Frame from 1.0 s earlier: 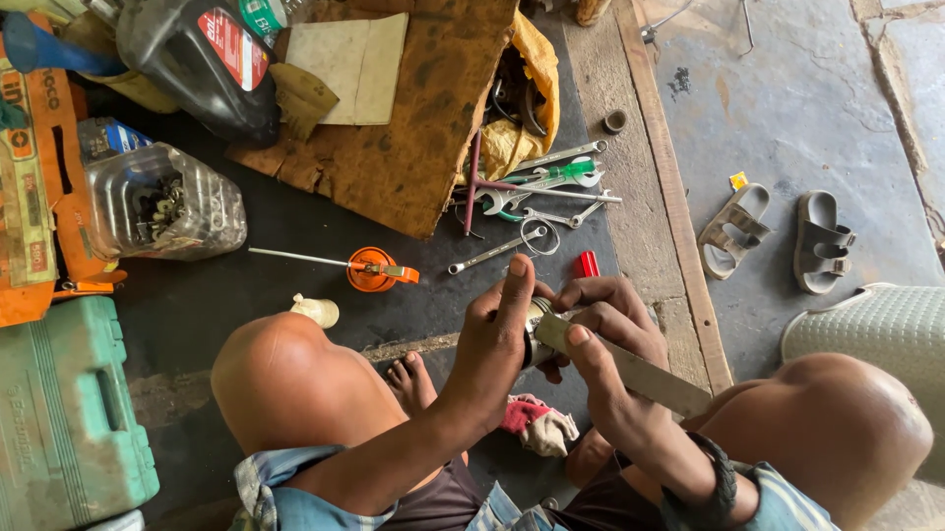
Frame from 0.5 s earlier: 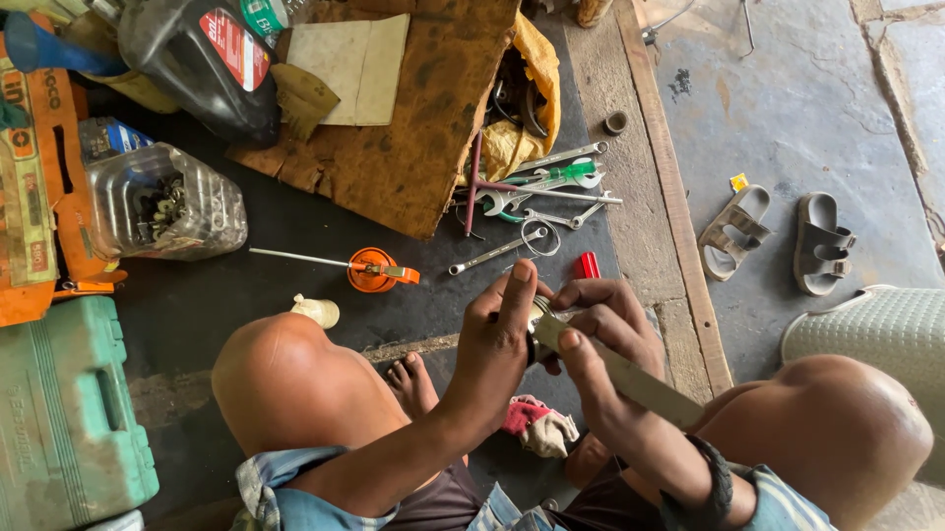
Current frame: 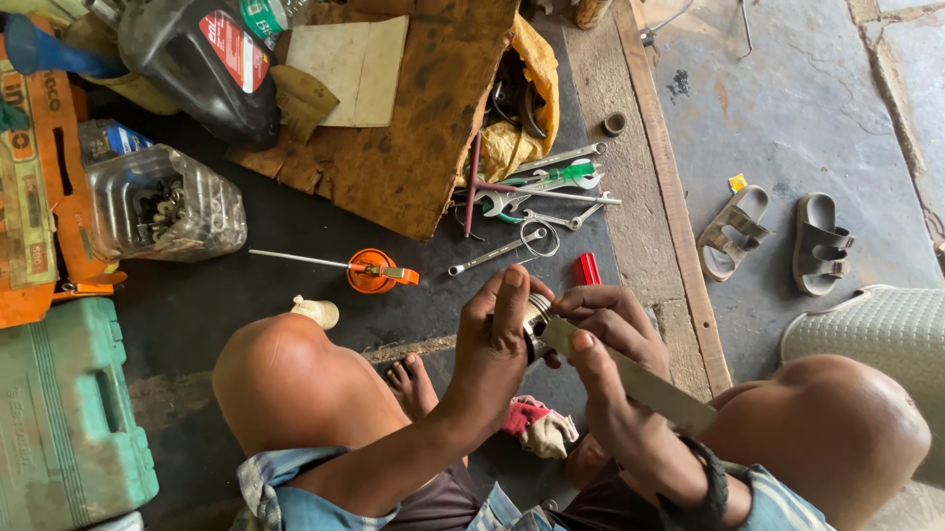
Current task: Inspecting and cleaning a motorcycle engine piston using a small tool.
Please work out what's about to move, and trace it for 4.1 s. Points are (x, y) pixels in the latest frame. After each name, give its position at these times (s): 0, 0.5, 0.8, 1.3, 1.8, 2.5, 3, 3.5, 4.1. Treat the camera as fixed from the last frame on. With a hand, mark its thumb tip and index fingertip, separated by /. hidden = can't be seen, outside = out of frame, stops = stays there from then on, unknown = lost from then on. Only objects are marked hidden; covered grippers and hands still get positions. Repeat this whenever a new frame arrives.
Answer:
silver engine piston: (536, 324) (516, 323) (520, 317) (517, 314) (530, 324) (545, 367) (537, 350) (519, 328) (510, 321)
flat metal scraper blade: (628, 375) (686, 364) (679, 336) (628, 309) (621, 315) (576, 311) (699, 271) (645, 315) (668, 332)
left hand: (511, 271)/(548, 298) (466, 252)/(525, 287) (474, 253)/(523, 282) (476, 252)/(520, 278) (508, 261)/(542, 295) (539, 279)/(567, 323) (507, 258)/(558, 315) (469, 248)/(529, 290) (456, 246)/(515, 283)
right hand: (583, 335)/(558, 340) (637, 328)/(643, 328) (631, 310)/(644, 289) (594, 323)/(579, 307) (574, 327)/(575, 306) (559, 369)/(554, 340) (648, 308)/(637, 297) (610, 323)/(596, 306) (624, 325)/(626, 289)

